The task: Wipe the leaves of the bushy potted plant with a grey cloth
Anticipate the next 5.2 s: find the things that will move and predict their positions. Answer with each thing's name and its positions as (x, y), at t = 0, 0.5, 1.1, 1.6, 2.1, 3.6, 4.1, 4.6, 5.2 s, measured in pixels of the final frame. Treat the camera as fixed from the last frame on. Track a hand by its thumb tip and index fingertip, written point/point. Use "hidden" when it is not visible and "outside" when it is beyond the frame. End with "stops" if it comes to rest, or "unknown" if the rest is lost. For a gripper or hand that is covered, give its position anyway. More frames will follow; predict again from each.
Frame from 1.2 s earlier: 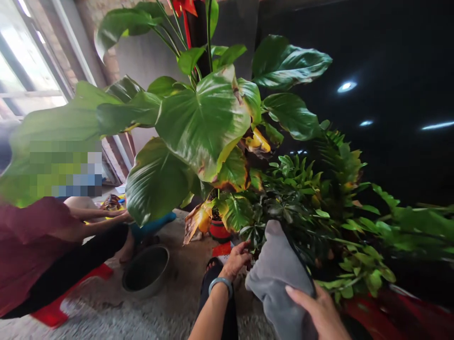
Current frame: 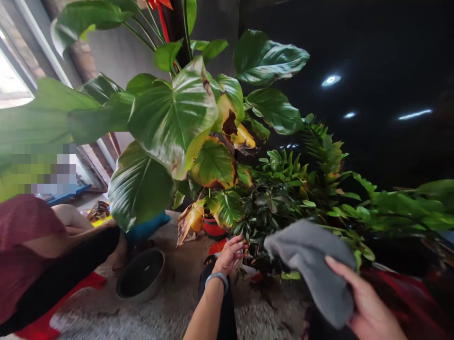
grey cloth with yellow underside: (316, 264) (310, 281) (310, 288) (292, 295) (293, 265) (283, 210) (263, 245) (259, 274) (259, 278)
left hand: (245, 245)/(243, 239) (243, 237)/(242, 241) (242, 240)/(242, 241) (244, 240)/(241, 243) (244, 240)/(241, 243) (245, 242)/(243, 245) (245, 246)/(244, 246) (239, 246)/(236, 245) (268, 281)/(268, 281)
right hand: (321, 255)/(318, 256) (314, 268)/(311, 264) (315, 278)/(308, 272) (299, 285)/(301, 286) (297, 260)/(296, 258) (280, 229)/(284, 217) (265, 244)/(265, 239) (265, 283)/(264, 270) (264, 297)/(262, 277)

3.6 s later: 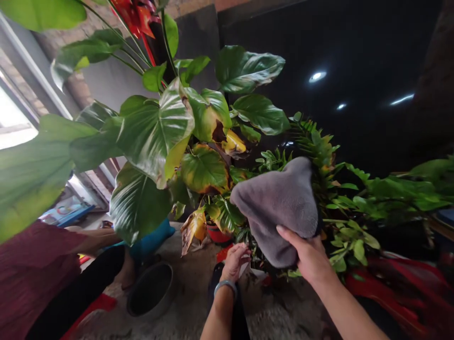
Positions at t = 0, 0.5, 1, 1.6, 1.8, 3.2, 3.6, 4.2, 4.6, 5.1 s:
grey cloth with yellow underside: (279, 208) (263, 244) (265, 274) (265, 278) (269, 292) (262, 278) (259, 256) (255, 224) (252, 204) (294, 230)
left hand: (248, 244)/(247, 248) (249, 247)/(248, 248) (243, 248)/(241, 248) (274, 280)/(274, 280) (272, 288)/(268, 281) (257, 267)/(253, 260) unknown
right hand: (277, 226)/(281, 214) (265, 243)/(265, 238) (271, 282)/(269, 270) (272, 297)/(268, 277) (298, 310)/(291, 297) (316, 259)/(317, 255) (317, 259)/(318, 253) (321, 260)/(320, 255) (320, 257)/(319, 253) (317, 260)/(321, 262)

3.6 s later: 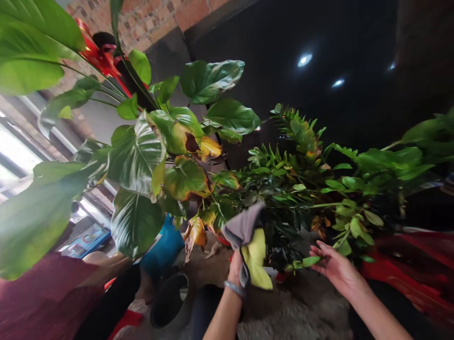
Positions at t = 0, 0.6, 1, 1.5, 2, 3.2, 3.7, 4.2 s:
grey cloth with yellow underside: (256, 255) (246, 224) (240, 205) (283, 224) (298, 250) (311, 268) (293, 254) (278, 243)
right hand: (317, 249)/(319, 243) (321, 250)/(320, 244) (319, 246)/(319, 243) (318, 250)/(323, 252) stops

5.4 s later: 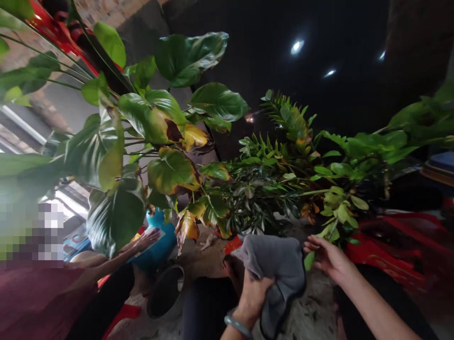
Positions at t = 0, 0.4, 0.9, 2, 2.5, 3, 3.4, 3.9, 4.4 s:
grey cloth with yellow underside: (278, 274) (262, 212) (253, 203) (221, 210) (210, 212) (214, 217) (238, 259) (216, 237) hidden
left hand: (271, 268)/(260, 248) (262, 224)/(251, 212) (260, 211)/(244, 200) (225, 215)/(225, 212) (216, 219)/(214, 216) (217, 226)/(213, 218) (236, 258)/(230, 248) (221, 239)/(213, 231) unknown

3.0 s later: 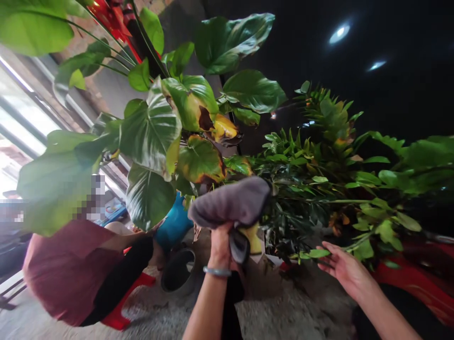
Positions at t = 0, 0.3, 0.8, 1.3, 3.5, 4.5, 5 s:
grey cloth with yellow underside: (234, 210) (253, 255) (232, 229) hidden hidden (280, 254) (284, 235)
left hand: (237, 218)/(232, 211) (251, 254)/(246, 243) (238, 233)/(230, 223) unknown

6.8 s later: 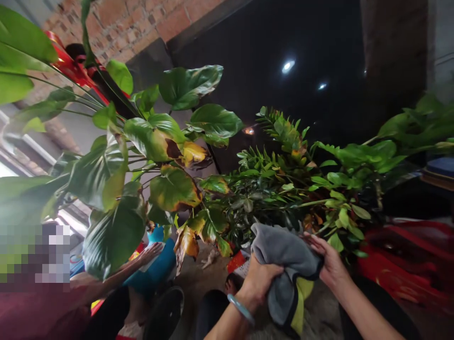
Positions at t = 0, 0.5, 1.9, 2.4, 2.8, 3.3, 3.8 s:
grey cloth with yellow underside: (286, 268) (280, 257) (266, 238) (265, 267) (236, 250) (209, 233) (193, 225)
left hand: (283, 263)/(272, 240) (279, 251)/(268, 233) (259, 248)/(249, 227) (259, 274)/(248, 248) unknown

